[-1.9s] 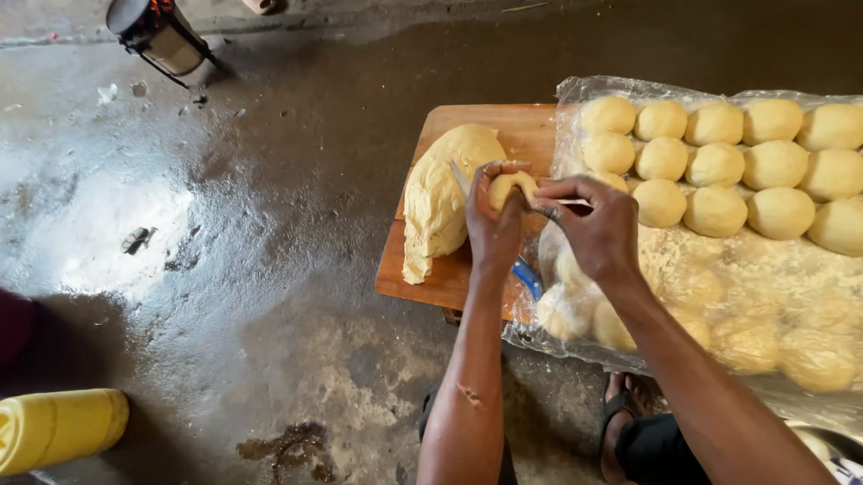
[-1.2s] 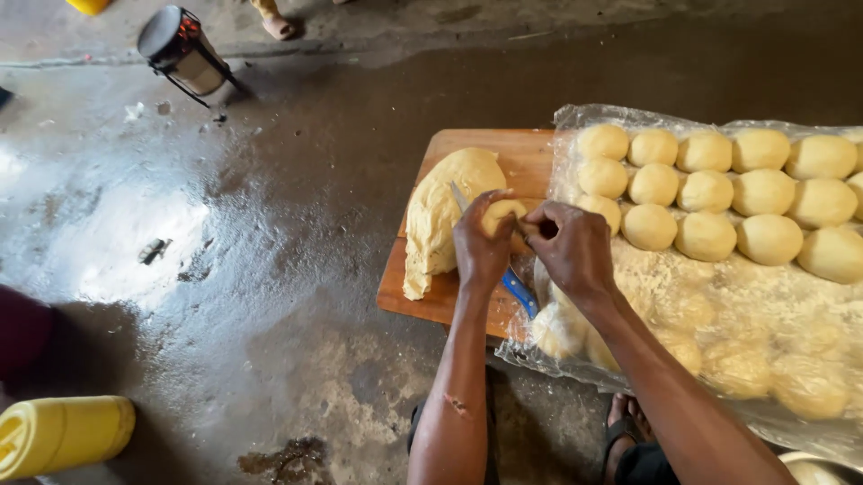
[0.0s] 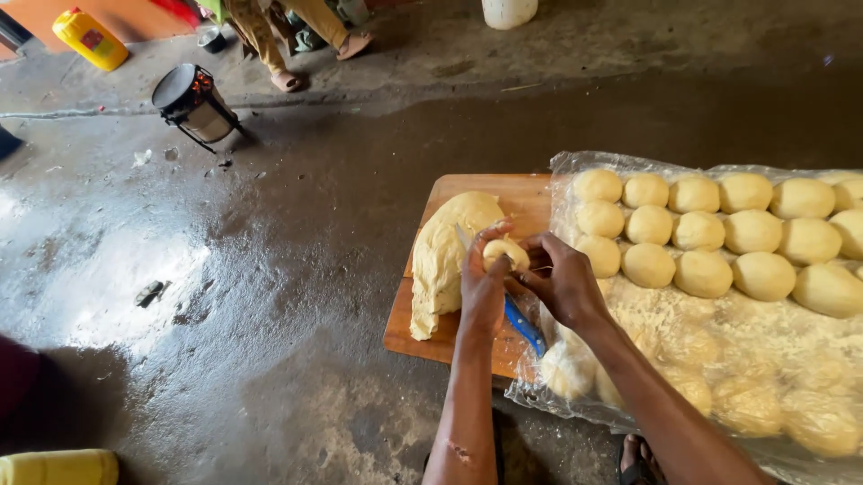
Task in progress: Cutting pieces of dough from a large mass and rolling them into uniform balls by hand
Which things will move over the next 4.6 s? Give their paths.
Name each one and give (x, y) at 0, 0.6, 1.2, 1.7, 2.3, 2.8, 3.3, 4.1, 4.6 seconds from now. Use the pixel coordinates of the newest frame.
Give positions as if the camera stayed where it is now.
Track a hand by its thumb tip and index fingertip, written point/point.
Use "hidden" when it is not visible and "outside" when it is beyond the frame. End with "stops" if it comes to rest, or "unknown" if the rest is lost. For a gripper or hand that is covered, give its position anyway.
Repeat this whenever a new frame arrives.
small dough ball: (506, 255) (520, 254) (533, 250) (542, 236) (538, 235) (549, 224) (554, 253) outside outside
left hand: (510, 263)/(510, 230) (523, 256)/(523, 233) (542, 258)/(542, 227) (539, 248)/(537, 223) (540, 245)/(533, 213) (537, 238)/(525, 204) (500, 229)/(518, 220) (512, 224)/(528, 214) (514, 226)/(534, 222)
right hand: (500, 271)/(514, 250) (541, 266)/(543, 248) (556, 257)/(562, 241) (566, 240)/(571, 228) (551, 249)/(560, 226) (544, 236)/(561, 214) (527, 273)/(548, 223) outside outside

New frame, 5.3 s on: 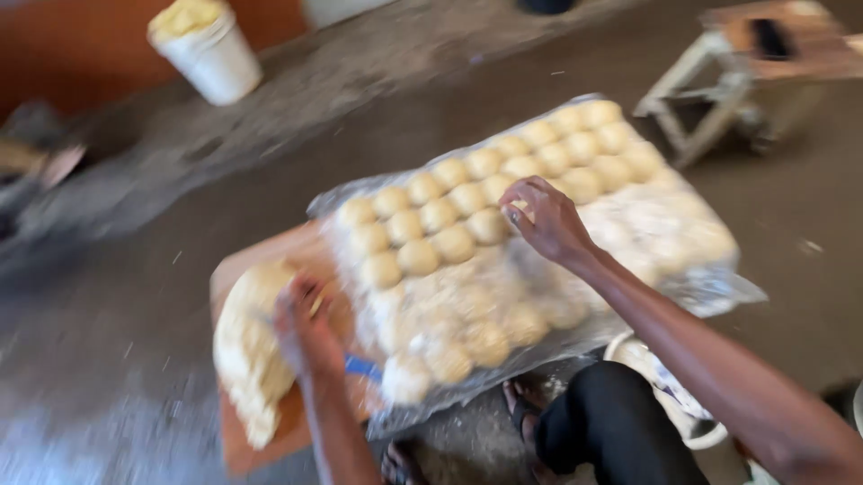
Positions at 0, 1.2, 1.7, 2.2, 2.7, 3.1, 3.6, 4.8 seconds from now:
blue-handled knife: (337, 357) (293, 321) (269, 370) (268, 386) (247, 435) (260, 350) (284, 325) (284, 325)
small dough ball: hidden hidden hidden hidden (219, 438) (194, 421) (312, 322) (296, 310)
left hand: (287, 307)/(296, 293) (253, 326)/(223, 332) (251, 386)/(224, 379) (266, 411)/(221, 405) (224, 438)/(212, 441) (199, 411)/(164, 403) (313, 334)/(304, 294) (292, 315)/(266, 278)
right hand: (505, 211)/(504, 208) (306, 345)/(317, 330) (298, 390)/(308, 381) (301, 418)/(307, 383) (294, 459)/(304, 429) (285, 382)/(295, 343) (325, 334)/(326, 307) (309, 325)/(314, 296)

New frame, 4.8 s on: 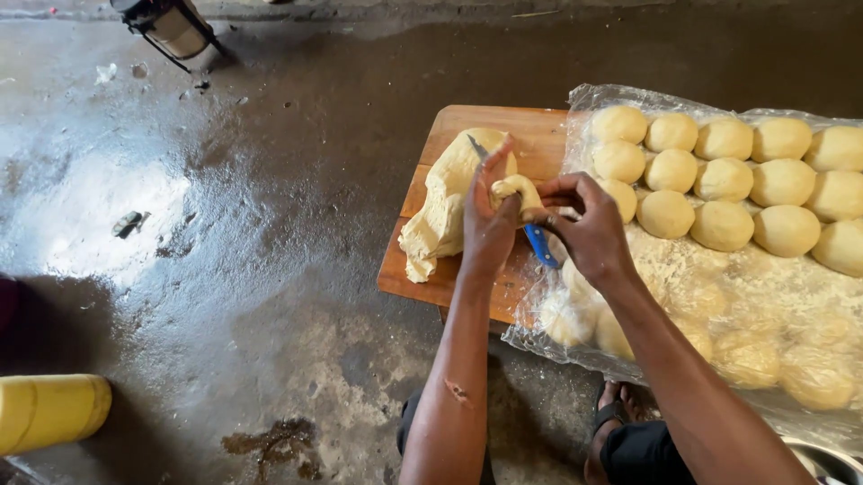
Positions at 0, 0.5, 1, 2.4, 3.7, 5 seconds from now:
small dough ball: (516, 195) (507, 189) (493, 190) (496, 185) (553, 191) (542, 190)
left hand: (511, 198)/(510, 149) (518, 196)/(510, 168) (506, 203)/(496, 166) (496, 189)/(487, 159) (558, 199)/(542, 168) (544, 194)/(536, 171)
right hand: (522, 217)/(537, 192) (529, 206)/(535, 194) (494, 194)/(513, 171) (539, 192)/(537, 179) (563, 200)/(562, 173) (562, 196)/(569, 187)

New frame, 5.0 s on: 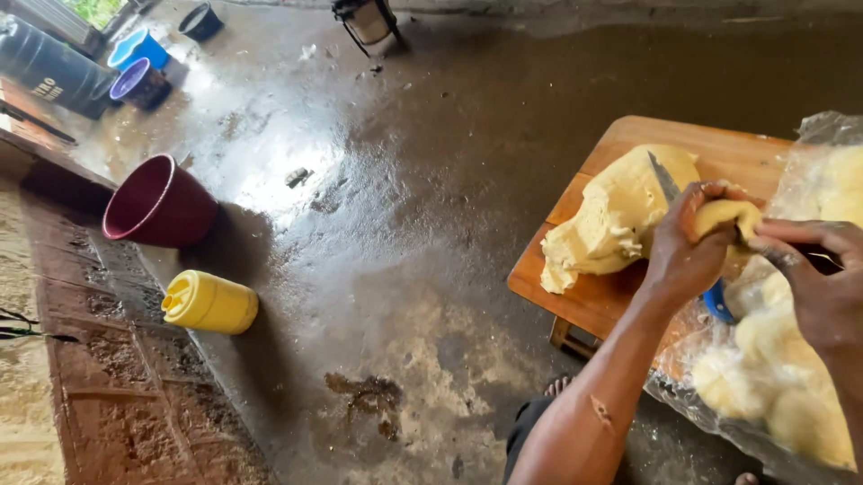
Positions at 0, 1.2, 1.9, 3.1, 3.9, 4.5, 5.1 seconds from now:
small dough ball: (728, 220) (809, 213) (746, 189) (739, 196) outside outside (848, 321)
left hand: (731, 225)/(727, 196) (772, 224)/(778, 189) (682, 179)/(704, 168) (694, 182)/(688, 161) (783, 248)/(768, 217) (794, 292)/(775, 275) (668, 227)/(657, 219)
right hand: (755, 232)/(768, 224) (754, 243)/(781, 228) (710, 226)/(753, 198) (757, 202)/(757, 180) (807, 235)/(812, 221) outside (755, 234)/(753, 226)

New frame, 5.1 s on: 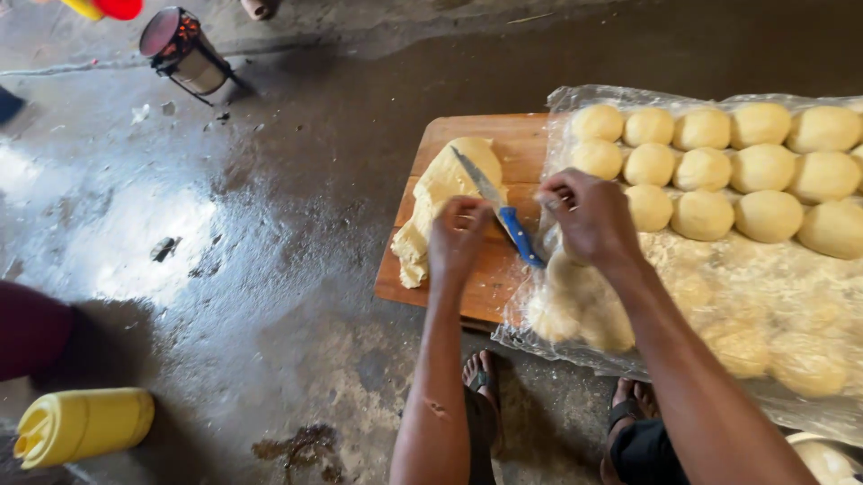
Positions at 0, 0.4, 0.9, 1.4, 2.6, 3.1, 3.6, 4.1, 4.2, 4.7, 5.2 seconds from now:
blue-handled knife: (498, 203) (498, 199) (432, 228) (457, 295) (494, 241) stops
small dough ball: hidden hidden hidden (409, 276) (494, 204) (528, 201) (521, 195) (498, 194) (499, 196) (503, 195) (509, 190)
left hand: (486, 209)/(480, 204) (427, 243)/(402, 234) (428, 276)/(409, 267) (410, 293)/(399, 274) (503, 214)/(508, 181) (546, 210)/(537, 184) (524, 202)/(518, 165) (506, 195)/(496, 174) (504, 199)/(494, 172) (510, 197)/(503, 172) (522, 193)/(507, 169)
right hand: (540, 197)/(539, 192) (503, 230)/(514, 195) (444, 251)/(457, 246) (475, 320)/(492, 314) (520, 225)/(514, 210) (530, 205)/(533, 180) (519, 205)/(534, 178) (518, 204)/(521, 189) (509, 206)/(520, 183) (519, 201)/(523, 191) (527, 200)/(526, 181)

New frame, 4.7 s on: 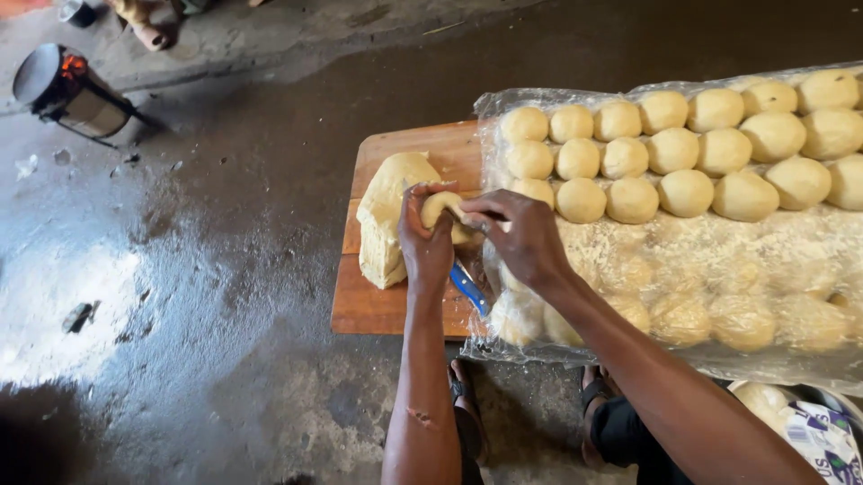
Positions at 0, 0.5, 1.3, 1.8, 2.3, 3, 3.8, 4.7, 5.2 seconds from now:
small dough ball: (448, 212) (453, 206) (453, 206) (459, 202) (458, 206) (474, 200) (476, 206) (461, 211) (511, 216)
left hand: (455, 213)/(444, 189) (467, 207)/(448, 185) (456, 210)/(445, 178) (458, 206)/(446, 178) (465, 206)/(455, 183) (484, 200)/(467, 177) (484, 209)/(474, 182) (420, 188)/(449, 177) (477, 188)/(499, 171)
right hand: (465, 216)/(467, 205) (473, 213)/(468, 194) (461, 215)/(470, 187) (467, 212)/(475, 187) (478, 220)/(484, 197) (492, 209)/(493, 189) (494, 214)/(496, 192) (473, 220)/(487, 197) (495, 235)/(511, 182)

